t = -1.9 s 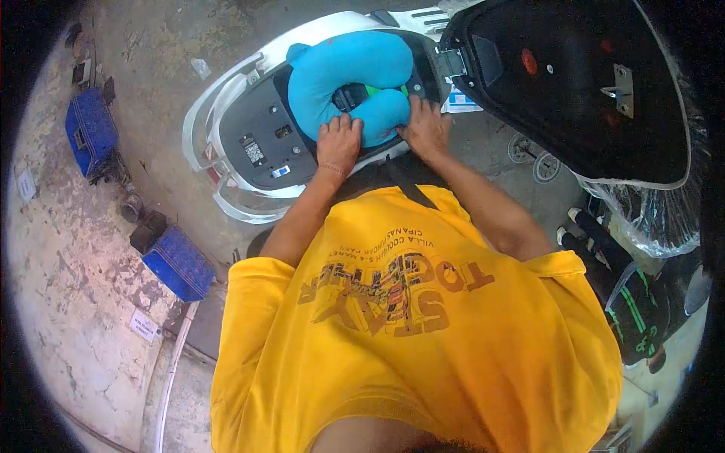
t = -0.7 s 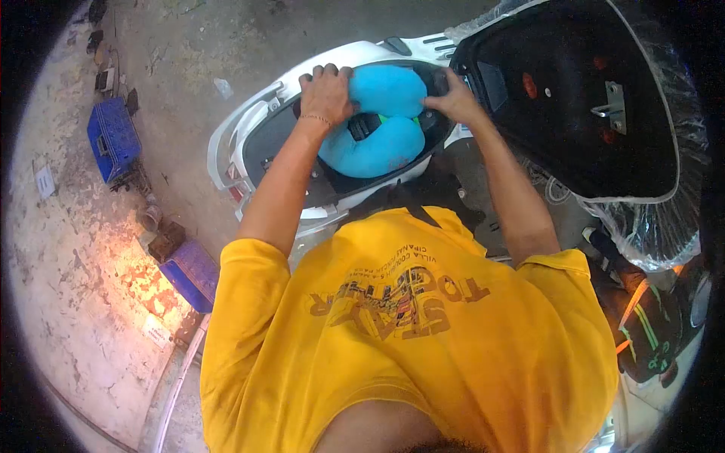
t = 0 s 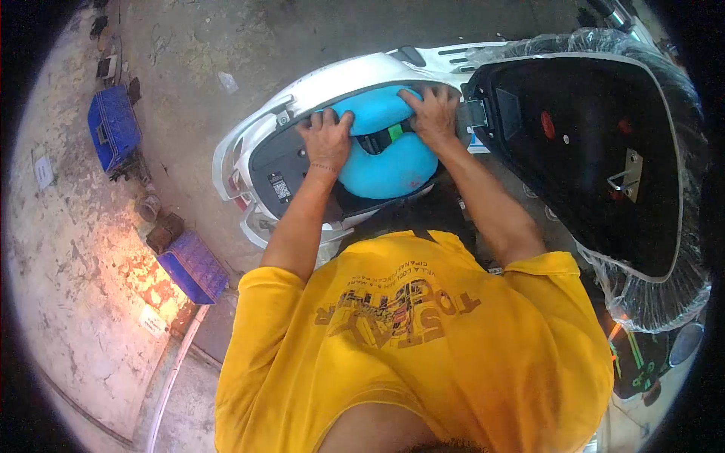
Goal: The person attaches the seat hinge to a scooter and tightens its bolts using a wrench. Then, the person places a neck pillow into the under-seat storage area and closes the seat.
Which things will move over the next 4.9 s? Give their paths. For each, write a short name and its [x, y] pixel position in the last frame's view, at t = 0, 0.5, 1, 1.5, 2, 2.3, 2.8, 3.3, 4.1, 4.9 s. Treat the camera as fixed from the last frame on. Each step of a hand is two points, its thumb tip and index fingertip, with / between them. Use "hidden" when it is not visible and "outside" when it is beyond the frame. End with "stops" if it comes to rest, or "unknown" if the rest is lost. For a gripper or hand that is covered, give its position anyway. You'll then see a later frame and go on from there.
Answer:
blue U-shaped neck pillow: [374, 147] [378, 150] [377, 151] [373, 148] [375, 155] [374, 149] [350, 144] [350, 141] [350, 142] [358, 159]
left hand: [344, 129]/[347, 114] [342, 121]/[344, 104] [346, 113]/[346, 108] [342, 119]/[346, 109] [340, 135]/[336, 110] [367, 169]/[376, 137] [388, 213]/[390, 182] [379, 191]/[385, 171] [375, 192]/[374, 180] [351, 145]/[340, 121]
right hand: [415, 109]/[397, 89] [413, 98]/[400, 86] [408, 94]/[400, 82] [410, 105]/[406, 87] [428, 134]/[430, 96] [445, 177]/[420, 148] [422, 191]/[426, 172] [417, 171]/[418, 164] [417, 170]/[409, 163] [453, 150]/[461, 122]

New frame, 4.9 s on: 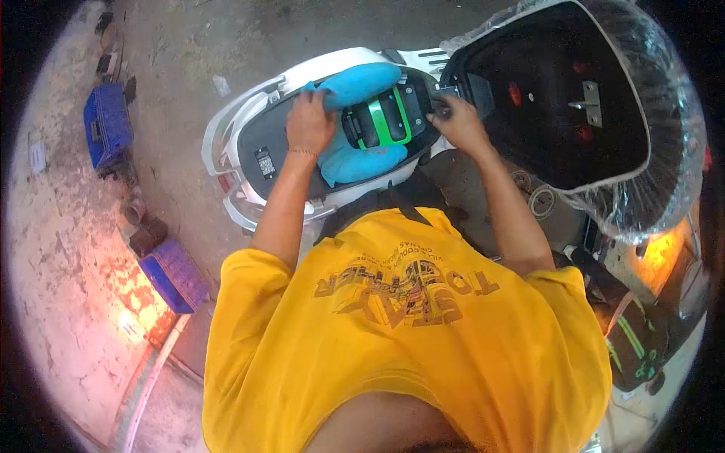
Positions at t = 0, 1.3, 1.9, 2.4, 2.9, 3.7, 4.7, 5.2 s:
blue U-shaped neck pillow: [341, 125] [330, 117] [319, 147] [322, 131] hidden hidden hidden [321, 146]
black plastic-wrapped scooter seat: [561, 102] [561, 102] [561, 102] [556, 120] [337, 134] [339, 131] [345, 131] [486, 132]
left hand: [335, 112]/[326, 89] [337, 152]/[340, 140] [316, 167]/[324, 157] [349, 152]/[349, 140] [181, 244]/[207, 206] [205, 179]/[215, 174] [223, 165]/[226, 156] [268, 187]/[233, 34]
right hand: [428, 118]/[435, 95] [408, 161]/[402, 144] unknown

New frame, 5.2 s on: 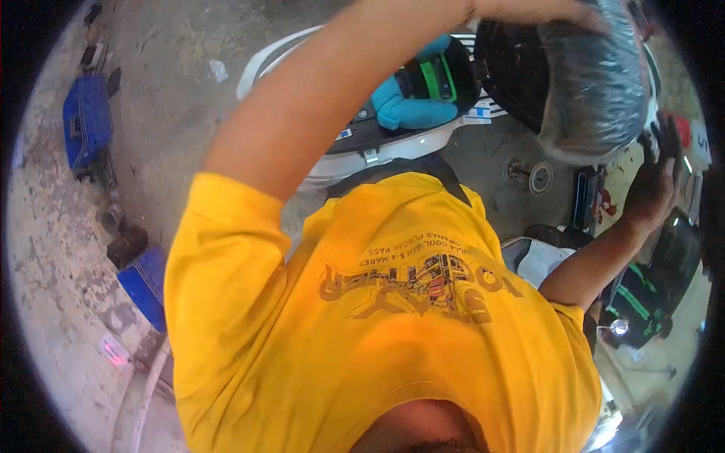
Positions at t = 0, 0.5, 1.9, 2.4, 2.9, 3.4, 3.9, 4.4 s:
blue U-shaped neck pillow: [395, 96] [395, 96] [391, 70] [394, 77] [393, 78] [389, 77] [389, 77] hidden
black plastic-wrapped scooter seat: [566, 74] [574, 85] [571, 83] [573, 86] [573, 86] [579, 75] [573, 55] [398, 74]
left hand: [592, 15]/outside outside [395, 62]/[386, 56] [402, 41]/[384, 45] [402, 40]/[383, 44] [326, 60]/[311, 62] [342, 108]/[334, 107] [305, 129]/[308, 104]
right hand: [664, 142]/[663, 114] [650, 103]/[669, 103] [663, 133]/[672, 132] [670, 140]/[666, 134] [666, 140]/[668, 139] [656, 113]/[674, 113] [623, 101]/[671, 110] [430, 147]/[466, 95]

